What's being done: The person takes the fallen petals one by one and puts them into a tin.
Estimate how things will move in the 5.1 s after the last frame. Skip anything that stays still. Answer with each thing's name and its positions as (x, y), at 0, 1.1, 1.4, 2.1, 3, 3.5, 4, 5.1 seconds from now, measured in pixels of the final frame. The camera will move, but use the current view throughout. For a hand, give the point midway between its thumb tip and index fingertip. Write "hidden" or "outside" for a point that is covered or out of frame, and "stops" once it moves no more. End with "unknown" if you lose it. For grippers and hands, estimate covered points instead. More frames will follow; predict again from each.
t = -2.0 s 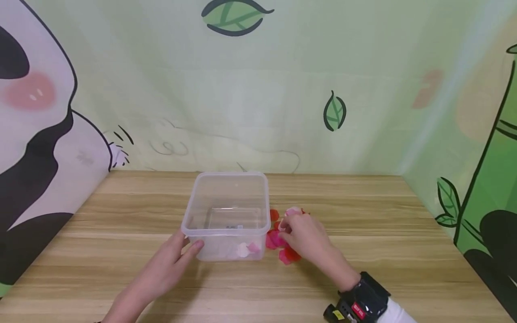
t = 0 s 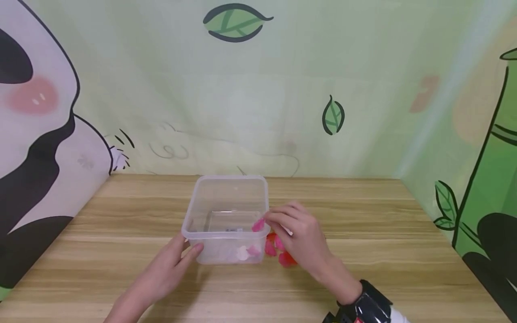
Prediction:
magenta petal: (258, 225) (236, 241) stops
white petal: hidden (292, 238) (292, 237) (290, 230) (268, 214) (254, 247) stops
right hand: (262, 216) (290, 224) (289, 229) (288, 220) (272, 211) (265, 215) (280, 236) (292, 244)

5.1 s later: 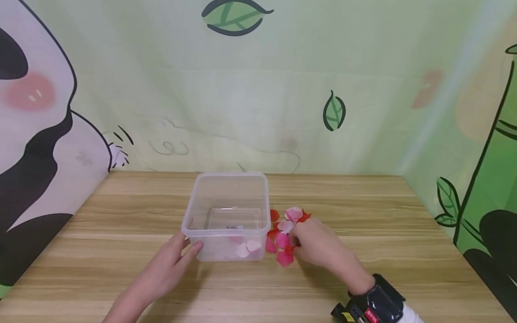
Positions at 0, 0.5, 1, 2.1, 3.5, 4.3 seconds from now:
red petal: (288, 252) (286, 235) (278, 216) (233, 247) stops
pink petal: hidden hidden hidden hidden (289, 240) (285, 227)
right hand: (292, 241) (287, 230) (279, 214) (268, 209) (283, 240) (282, 231)

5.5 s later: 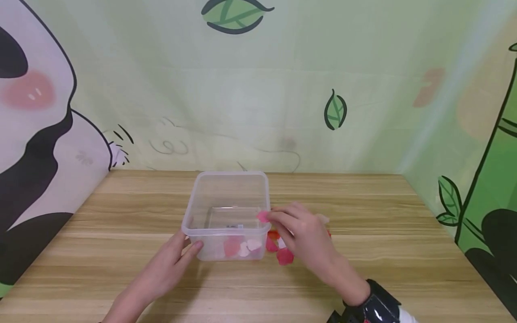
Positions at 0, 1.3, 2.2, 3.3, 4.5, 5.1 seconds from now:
pink-red petal: (284, 256) (282, 257) (284, 256) (278, 217) (248, 228) (248, 228)
right hand: (265, 216) (278, 253) (281, 248) (276, 216) (271, 210) (293, 211)

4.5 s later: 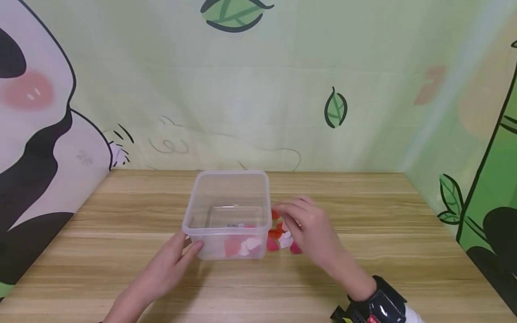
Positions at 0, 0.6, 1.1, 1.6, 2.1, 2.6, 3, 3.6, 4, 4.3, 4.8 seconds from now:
pale white petal: (315, 228) (315, 228) (315, 228) hidden hidden hidden hidden hidden (309, 218) (296, 208) (283, 213)
deep red petal: hidden hidden hidden hidden hidden hidden hidden hidden hidden (299, 204) (283, 207)
right hand: (272, 209) (294, 210) (304, 223) (307, 227) (307, 229) (309, 227) (311, 228) (307, 227) (300, 216) (290, 211) (279, 216)

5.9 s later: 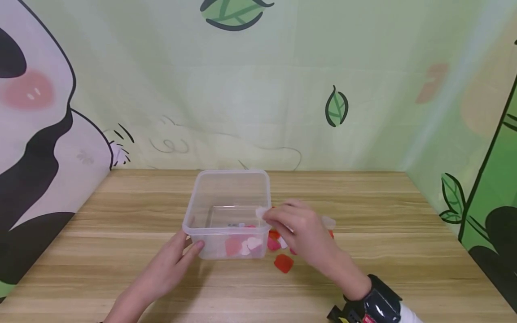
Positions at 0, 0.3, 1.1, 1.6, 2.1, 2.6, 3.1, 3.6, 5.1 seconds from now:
pale white petal: (262, 213) (262, 219) (253, 243) stops
deep red petal: (284, 263) (284, 263) (284, 263) (283, 262) (288, 263) (282, 220) (274, 212) (263, 210) (240, 242)
right hand: (263, 217) (263, 214) (280, 250) (280, 258) (284, 250) (281, 215) (276, 207) (266, 207) (291, 242)

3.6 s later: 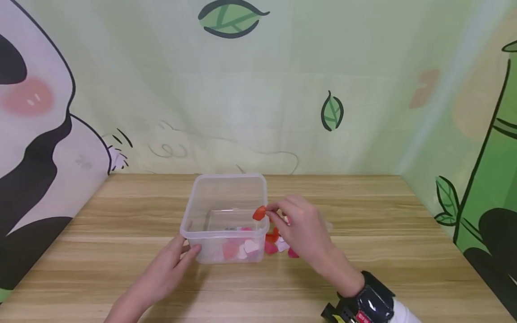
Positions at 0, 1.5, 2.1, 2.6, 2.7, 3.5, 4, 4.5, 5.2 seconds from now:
deep red petal: (259, 213) (237, 245) stops
magenta petal: (293, 252) (293, 252) (294, 250) (294, 251) (294, 251) (282, 229) (274, 218) (260, 223) (253, 244)
right hand: (262, 209) (288, 245) (289, 247) (287, 247) (287, 247) (280, 226) (272, 216) (257, 218) (267, 211)

